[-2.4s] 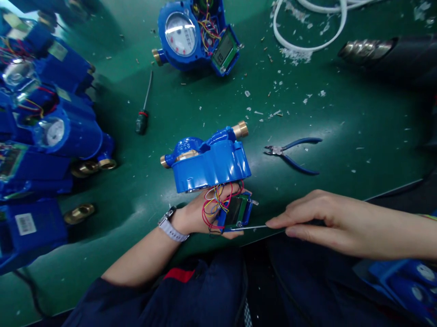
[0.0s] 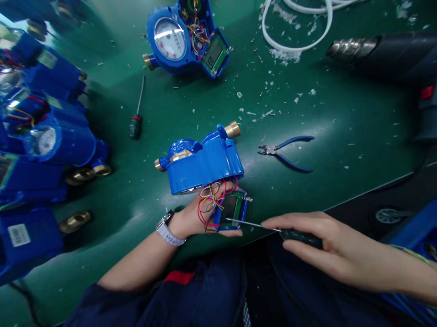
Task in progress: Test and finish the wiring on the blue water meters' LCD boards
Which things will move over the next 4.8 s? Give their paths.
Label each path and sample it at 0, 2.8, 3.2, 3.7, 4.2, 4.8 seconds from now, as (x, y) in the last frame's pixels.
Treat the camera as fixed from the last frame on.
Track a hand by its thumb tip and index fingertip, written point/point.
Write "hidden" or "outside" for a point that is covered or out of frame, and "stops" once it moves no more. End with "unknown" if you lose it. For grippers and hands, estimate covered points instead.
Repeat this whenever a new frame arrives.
LCD board in blue holder: (230, 212) (231, 211) (231, 209) (230, 210) (231, 207) (223, 202)
long screwdriver with dark green handle: (279, 231) (269, 241) (271, 236) (273, 233) (271, 230) (286, 135)
left hand: (240, 240)/(243, 193) (241, 237)/(242, 194) (241, 239)/(243, 188) (236, 242)/(242, 189) (237, 237)/(232, 184) (240, 239)/(220, 197)
right hand: (283, 239)/(262, 230) (277, 251)/(256, 245) (280, 244)/(258, 238) (276, 247)/(254, 239) (292, 239)/(261, 232) (300, 158)/(293, 133)

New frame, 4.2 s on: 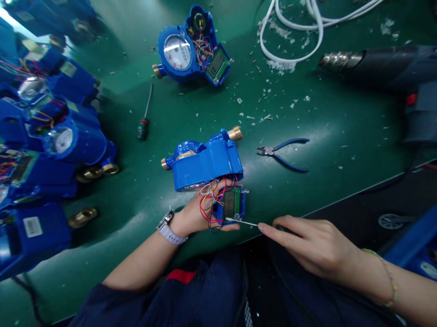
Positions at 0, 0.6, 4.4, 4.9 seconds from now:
LCD board in blue holder: (231, 205) (225, 220) (239, 209) (239, 209)
long screwdriver with dark green handle: (270, 228) (290, 144) (282, 154) (282, 154)
left hand: (237, 233)/(232, 180) (239, 234)/(221, 194) unknown
right hand: (289, 233)/(260, 226) (297, 158)/(289, 135) unknown

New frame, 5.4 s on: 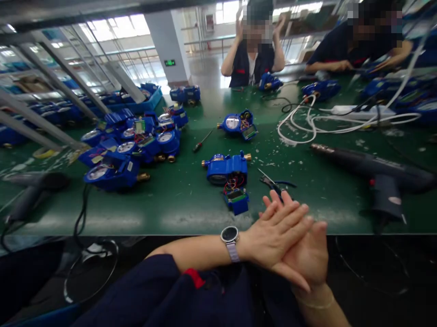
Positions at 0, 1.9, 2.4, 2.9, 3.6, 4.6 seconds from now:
left hand: (311, 288)/(308, 217) (277, 256)/(292, 246) (266, 247)/(280, 240) unknown
right hand: (313, 231)/(282, 195) (229, 254)/(229, 215) (215, 262)/(207, 228) (216, 253)/(213, 222) (230, 255)/(234, 224) (240, 264)/(247, 216)

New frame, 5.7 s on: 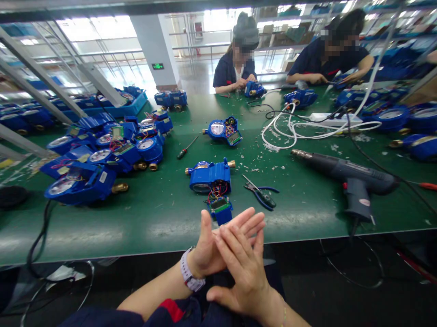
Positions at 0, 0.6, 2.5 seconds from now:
left hand: (203, 207)/(254, 210) (173, 233)/(189, 206) (166, 221)/(166, 212)

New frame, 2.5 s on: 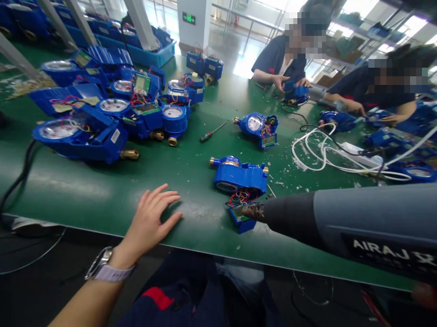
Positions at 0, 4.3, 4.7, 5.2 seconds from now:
left hand: (180, 212)/(181, 200) (156, 206)/(160, 199) stops

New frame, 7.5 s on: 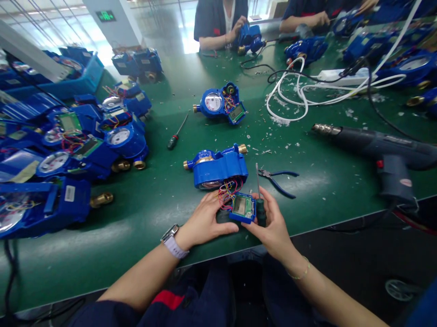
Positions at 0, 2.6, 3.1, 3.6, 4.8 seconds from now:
LCD board in blue holder: (242, 208) (235, 224) (234, 226) hidden (232, 223)
long screwdriver with dark green handle: (259, 195) (269, 240) (268, 243) (267, 249) (265, 251)
left hand: (242, 231)/(237, 195) (240, 250)/(244, 203) (239, 243)/(243, 205) unknown
right hand: (241, 217)/(256, 188) (300, 251)/(269, 246) (295, 253)/(265, 246) (287, 259)/(262, 251) (296, 269)/(260, 249)

